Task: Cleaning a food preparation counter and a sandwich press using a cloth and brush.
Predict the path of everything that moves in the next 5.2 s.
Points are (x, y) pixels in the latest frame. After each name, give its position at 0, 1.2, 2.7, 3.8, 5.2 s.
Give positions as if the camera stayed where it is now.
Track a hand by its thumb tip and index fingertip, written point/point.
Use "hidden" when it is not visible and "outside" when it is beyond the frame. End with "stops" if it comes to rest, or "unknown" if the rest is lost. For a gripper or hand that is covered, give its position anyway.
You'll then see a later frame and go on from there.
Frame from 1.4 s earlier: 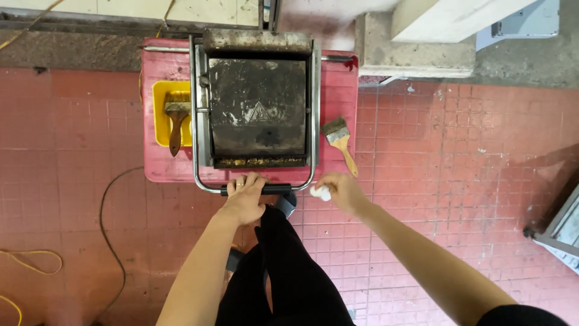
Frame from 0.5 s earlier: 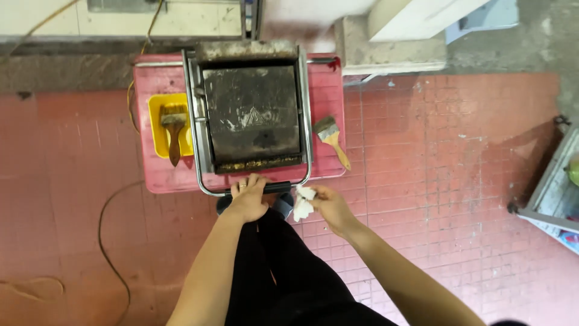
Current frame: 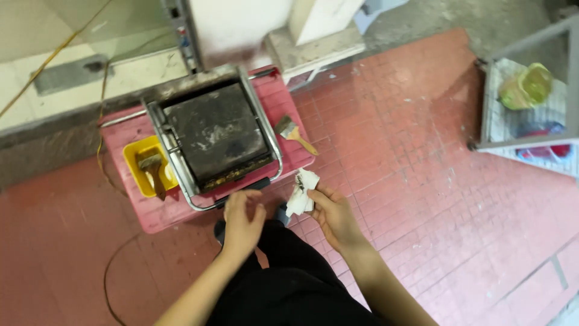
white wiping cloth: (301, 192) (379, 192) (376, 175) (385, 167) (359, 189)
left hand: (261, 208)/(261, 196) (365, 207)/(363, 192) (350, 167)/(347, 163) (349, 165)/(342, 158) (354, 196)/(345, 180)
right hand: (307, 192)/(305, 181) (400, 185)/(393, 175) (382, 188)/(386, 178) (398, 152)/(392, 155) (364, 192)/(363, 160)

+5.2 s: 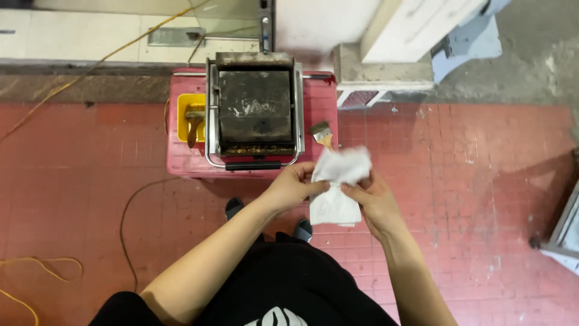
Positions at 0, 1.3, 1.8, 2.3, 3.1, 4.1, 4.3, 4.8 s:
white wiping cloth: (337, 186) (225, 148) (195, 50) (216, 77) (216, 96) (199, 105) (198, 61) (213, 71)
left hand: (328, 188)/(327, 172) (217, 145)/(209, 144) (192, 55)/(196, 50) (217, 68)/(207, 66) (212, 88)/(207, 89) (197, 97)/(197, 100) (197, 57)/(193, 53) (206, 77)/(209, 72)
right hand: (341, 190)/(355, 163) (302, 146)/(307, 139) (310, 141)/(313, 149) (308, 152)/(312, 168) (301, 132)/(302, 162) (298, 130)/(304, 162) (297, 134)/(304, 164) (293, 135)/(299, 155)

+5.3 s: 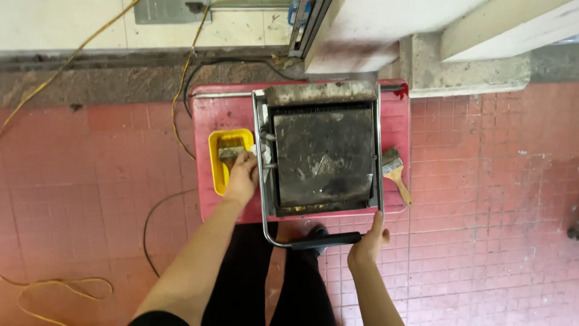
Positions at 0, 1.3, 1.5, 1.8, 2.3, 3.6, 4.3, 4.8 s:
white wiping cloth: (261, 158) (284, 252) (290, 263) (285, 270) (260, 275) (269, 221) (357, 213) (380, 207)
left hand: (255, 171)/(261, 164) (279, 256)/(276, 242) (288, 267)/(287, 256) (283, 275)/(273, 266) (262, 282)/(253, 276) (243, 287)/(244, 274) (315, 294)/(314, 283) (403, 256)/(401, 252)
right hand: (380, 216)/(384, 229) (398, 268)/(399, 264) (391, 273)/(392, 270) (368, 284)/(370, 279) (262, 291)/(264, 277) (260, 232)/(264, 215) (347, 229)/(354, 208) (374, 222)/(380, 205)

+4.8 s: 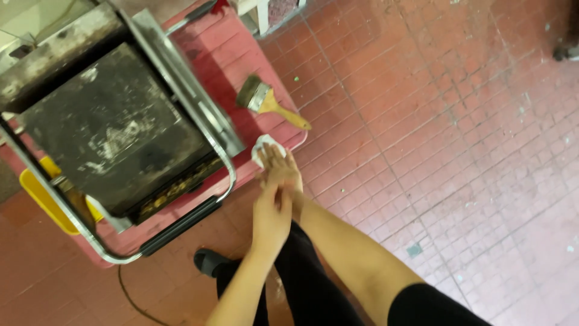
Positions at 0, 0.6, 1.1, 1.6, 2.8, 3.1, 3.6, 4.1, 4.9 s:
white wiping cloth: (267, 149) (264, 147) (335, 77) (258, 130) (261, 103) (262, 96) (220, 40) (215, 52) (216, 47)
brush with light wooden handle: (269, 103) (269, 105) (184, 70) (175, 94) (151, 118) (144, 118) (144, 122) (147, 122) (147, 126)
left hand: (287, 192)/(286, 188) (306, 119)/(305, 118) (198, 107)/(187, 96) (190, 147)/(171, 147) (200, 144)/(207, 140) (193, 143)/(197, 137) (195, 149)/(199, 140) (197, 151)/(198, 141) (197, 154)/(199, 145)
right hand: (267, 169)/(266, 147) (279, 178)/(270, 158) (313, 98)/(330, 77) (264, 154)/(252, 135) (271, 122)/(254, 113) (269, 118)/(255, 102) (233, 65)/(216, 49) (226, 75)/(209, 57) (231, 68)/(211, 52)

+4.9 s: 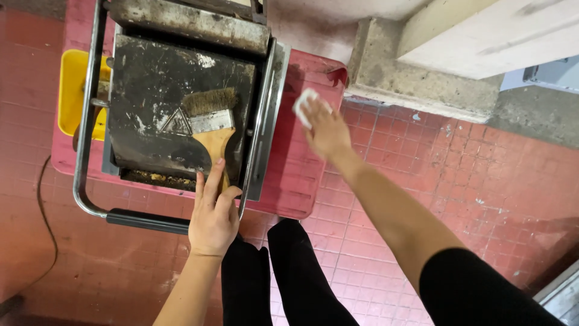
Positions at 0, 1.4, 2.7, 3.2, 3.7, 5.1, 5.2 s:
white wiping cloth: (309, 107) (316, 170) (296, 180) (295, 102) (336, 109) (304, 98) (324, 76)
left hand: (228, 194)/(237, 193) (234, 192)/(241, 192) (239, 193)/(241, 191) (239, 198)/(241, 191) stops
right hand: (305, 130)/(302, 105) (323, 175)/(319, 168) (317, 178)/(291, 174) (296, 110)/(296, 102) (345, 133)/(331, 114) (317, 123)/(296, 105) (334, 106)/(311, 83)

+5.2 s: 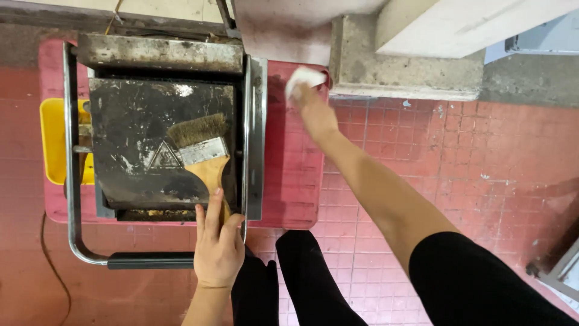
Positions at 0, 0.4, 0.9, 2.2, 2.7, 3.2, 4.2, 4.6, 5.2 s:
white wiping cloth: (304, 82) (279, 118) (280, 120) (307, 79) (296, 105) (323, 163) (361, 198) (356, 198) (332, 132)
brush with light wooden handle: (207, 167) (210, 168) (211, 166) (212, 167) (211, 165) (209, 163) (291, 127) (284, 127) (285, 128)
left hand: (236, 223)/(240, 217) (239, 222)/(240, 215) (237, 220)/(240, 213) (240, 222)/(240, 214) (240, 224)/(242, 216) (239, 223)/(241, 218) (306, 175)/(311, 168) (300, 170)/(297, 159) (304, 192)/(305, 175)
right hand: (319, 111)/(293, 91) (300, 105)/(291, 98) (283, 142)/(272, 115) (316, 87)/(305, 73) (309, 117)/(292, 100) (329, 168)/(325, 155) (362, 204)/(362, 194) (356, 201)/(359, 192) (332, 138)/(330, 132)

